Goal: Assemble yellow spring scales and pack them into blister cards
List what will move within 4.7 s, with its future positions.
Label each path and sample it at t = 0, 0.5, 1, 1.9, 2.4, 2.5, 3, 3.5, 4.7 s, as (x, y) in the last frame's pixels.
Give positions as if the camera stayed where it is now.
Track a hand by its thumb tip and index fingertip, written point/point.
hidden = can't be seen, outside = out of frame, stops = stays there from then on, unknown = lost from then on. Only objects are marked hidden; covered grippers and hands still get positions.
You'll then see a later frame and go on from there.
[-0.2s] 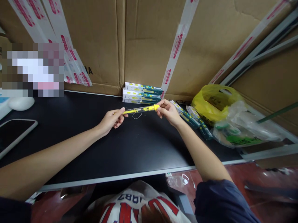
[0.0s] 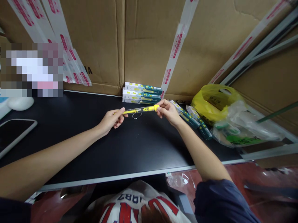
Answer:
small round yellow cap: (157, 107) (155, 107) (157, 111) (132, 154) (151, 120) stops
right hand: (156, 108)/(158, 107) (156, 107)/(158, 109) (157, 105)/(161, 117) (127, 160)/(125, 143) (144, 120)/(148, 121) (147, 117)/(150, 118) (146, 118)/(150, 113) (154, 111)/(155, 111) (153, 113)/(154, 109)

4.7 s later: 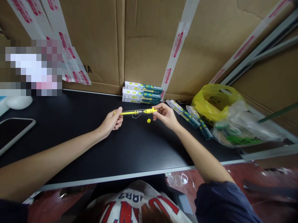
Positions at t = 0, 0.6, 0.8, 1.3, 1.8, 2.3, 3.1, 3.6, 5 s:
small round yellow cap: (149, 121) (149, 121) (149, 121) (159, 107) (156, 110) (156, 113) (156, 113) (155, 111) (158, 114)
right hand: (153, 113)/(154, 109) (155, 113)/(155, 104) (150, 120)/(149, 113) (158, 108)/(159, 106) (156, 111)/(156, 109) (155, 109)/(156, 110) (156, 108)/(158, 118) (156, 110)/(157, 113) (158, 106)/(157, 120)

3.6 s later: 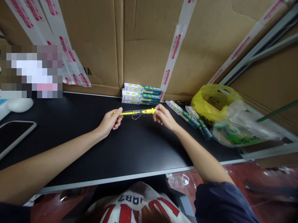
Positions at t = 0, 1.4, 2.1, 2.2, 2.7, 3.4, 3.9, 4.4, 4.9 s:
right hand: (155, 110)/(156, 113) (157, 106)/(156, 120) (154, 110)/(154, 109) (154, 110)/(155, 110) (155, 108)/(157, 120) (155, 110)/(156, 118) (157, 108)/(155, 115) (155, 110)/(156, 114) (154, 111)/(154, 110)

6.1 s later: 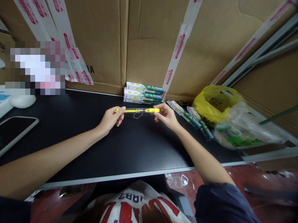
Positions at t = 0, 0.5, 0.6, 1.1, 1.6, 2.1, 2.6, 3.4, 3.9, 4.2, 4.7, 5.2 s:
yellow spring scale with clear tube: (136, 110) (136, 110) (137, 111) (138, 114) (135, 120) (133, 112) (136, 108) stops
small round yellow cap: (157, 110) (155, 111) (155, 112) (158, 114) (151, 130) (152, 118) (156, 111) stops
left hand: (126, 107)/(122, 116) (126, 107)/(123, 115) (127, 108)/(123, 116) (129, 111)/(125, 116) (128, 109)/(124, 116) (122, 103)/(121, 111) (123, 105)/(124, 109) (125, 105)/(128, 105) (125, 105)/(128, 105) (126, 105)/(128, 106) (123, 105)/(115, 104) (124, 106)/(116, 107)
right hand: (155, 113)/(154, 108) (156, 110)/(155, 112) (156, 109)/(156, 113) (156, 107)/(157, 120) (155, 108)/(156, 116) (150, 120)/(152, 116) (154, 112)/(156, 110) (156, 109)/(158, 110) (157, 110)/(159, 110) (158, 109)/(161, 110) (155, 111)/(158, 111) (154, 111)/(154, 110)

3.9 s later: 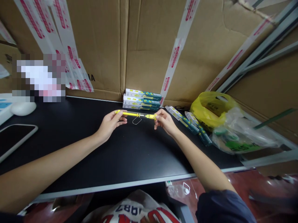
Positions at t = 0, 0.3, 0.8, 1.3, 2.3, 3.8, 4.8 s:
left hand: (124, 111)/(127, 112) (124, 112)/(127, 112) (122, 112)/(113, 110) (122, 113)/(115, 114) stops

